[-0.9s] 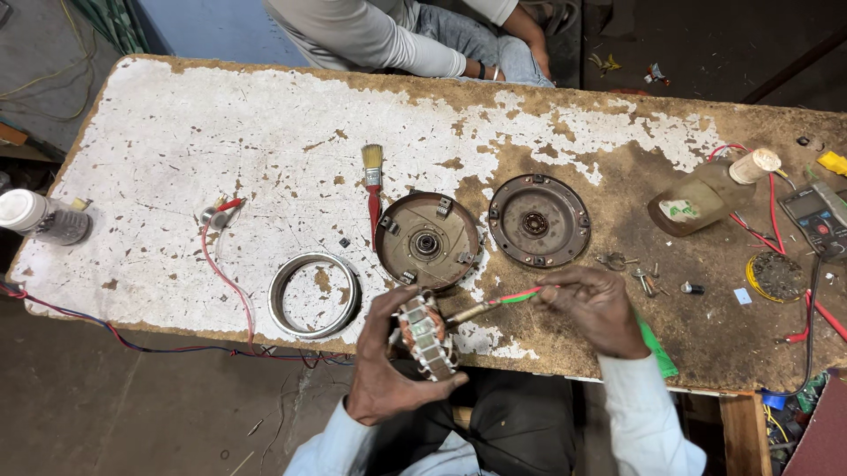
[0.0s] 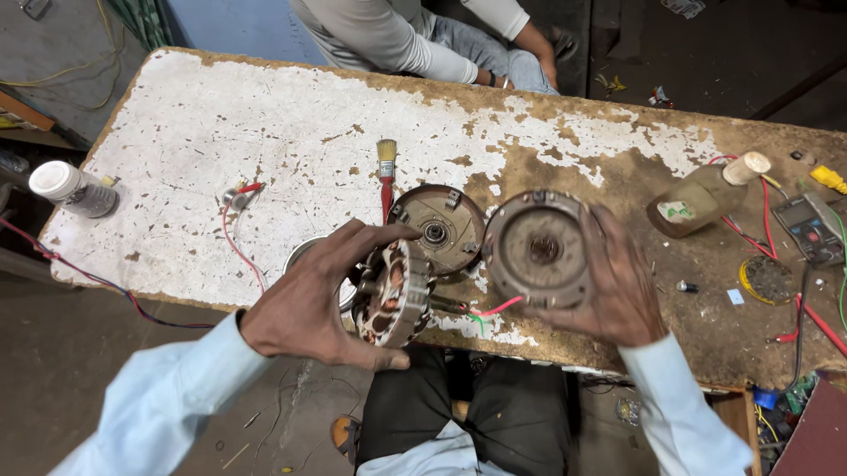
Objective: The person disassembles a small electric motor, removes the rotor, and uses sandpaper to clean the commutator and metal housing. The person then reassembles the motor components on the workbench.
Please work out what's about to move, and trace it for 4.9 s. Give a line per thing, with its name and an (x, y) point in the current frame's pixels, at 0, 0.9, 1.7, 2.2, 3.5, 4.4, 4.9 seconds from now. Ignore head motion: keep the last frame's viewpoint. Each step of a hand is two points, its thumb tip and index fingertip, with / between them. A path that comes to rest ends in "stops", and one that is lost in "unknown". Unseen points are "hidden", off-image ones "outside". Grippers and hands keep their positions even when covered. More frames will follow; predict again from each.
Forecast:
motor stator with copper windings, shaft and wires: (394, 294) (492, 243) (509, 278) (513, 306) (496, 337) (500, 351) (496, 357)
round metal motor cover with flanged rim: (543, 250) (511, 330) (510, 334) (518, 326) (529, 330) (515, 335) (514, 333)
left hand: (397, 366)/(407, 231) (499, 300)/(478, 207) (491, 344)/(517, 216) (485, 370)/(550, 252) (458, 362)/(551, 340) (448, 397)/(558, 323) (445, 410)/(538, 299)
right hand: (532, 322)/(589, 212) (502, 398)/(554, 293) (497, 398)/(542, 292) (494, 382)/(546, 286) (507, 400)/(561, 292) (481, 399)/(554, 304) (469, 393)/(552, 309)

